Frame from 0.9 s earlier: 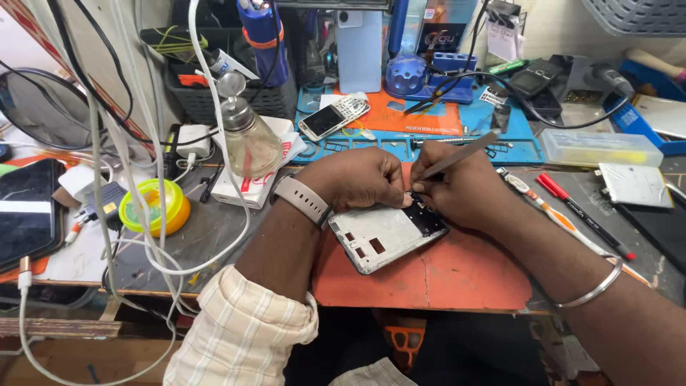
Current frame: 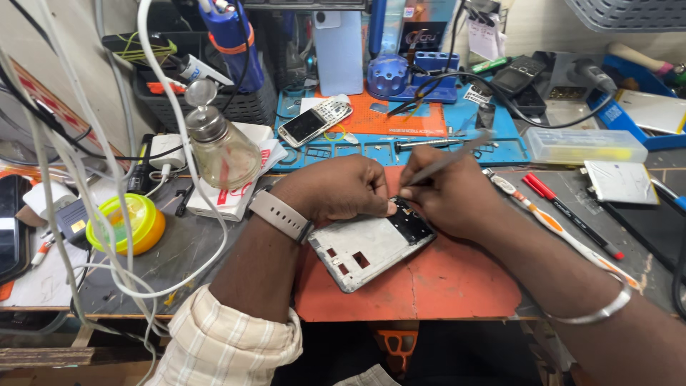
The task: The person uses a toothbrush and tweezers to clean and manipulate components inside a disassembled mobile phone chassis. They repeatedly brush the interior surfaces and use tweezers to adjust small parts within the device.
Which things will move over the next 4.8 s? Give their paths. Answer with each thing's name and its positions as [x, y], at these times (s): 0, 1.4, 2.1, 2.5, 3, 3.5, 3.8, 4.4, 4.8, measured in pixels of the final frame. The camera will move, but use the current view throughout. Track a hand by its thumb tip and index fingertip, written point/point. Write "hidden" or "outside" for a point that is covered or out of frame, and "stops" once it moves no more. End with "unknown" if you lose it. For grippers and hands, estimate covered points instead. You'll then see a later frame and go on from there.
metal tweezers: [447, 160] [402, 147] stops
white and orange toothbrush: [554, 225] [554, 225] [543, 214] [437, 229] [432, 222] [445, 244] [433, 230] [435, 205] [449, 218]
left hand: [394, 214]/[379, 210] [391, 215]/[388, 210] [390, 228]/[373, 223] stops
right hand: [405, 195]/[414, 189] [484, 312]/[496, 293] [551, 245]/[553, 221] [466, 273]/[453, 232] [471, 272]/[457, 234] [468, 267]/[447, 227] [463, 267]/[441, 230] [469, 258]/[452, 222] [484, 275]/[459, 227]

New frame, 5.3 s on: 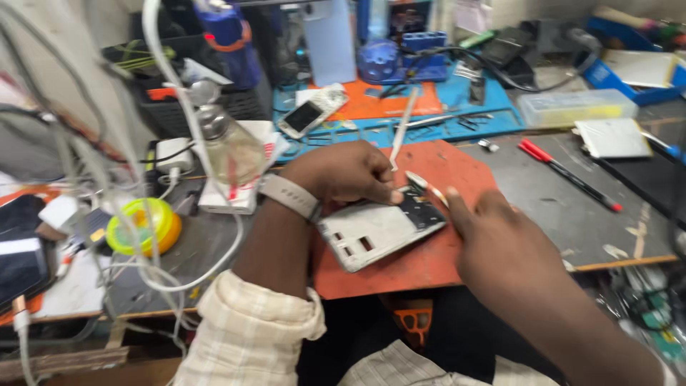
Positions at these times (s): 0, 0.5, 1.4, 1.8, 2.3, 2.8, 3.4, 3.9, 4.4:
white and orange toothbrush: [441, 197] [417, 138] [214, 121] [222, 110] [240, 134] [510, 232] [451, 233] [463, 246] [451, 225]
silver and black phone chassis: [382, 228] [383, 228] [372, 238] [379, 237] [382, 242] [382, 234] [377, 233] [378, 236] [387, 234]
left hand: [398, 206]/[384, 205] [397, 205]/[379, 202] [400, 190]/[384, 183] [397, 189]/[381, 180] [399, 185]/[385, 170] [401, 207]/[376, 208] [403, 206]/[384, 208] [396, 205]/[378, 206] [398, 207]/[376, 207]
right hand: [480, 240]/[455, 197] [452, 195]/[425, 147] [288, 151]/[234, 104] [294, 145]/[238, 94] [311, 174]/[248, 118] [547, 304]/[537, 250] [488, 290]/[473, 236] [491, 296]/[470, 236] [487, 276]/[461, 221]

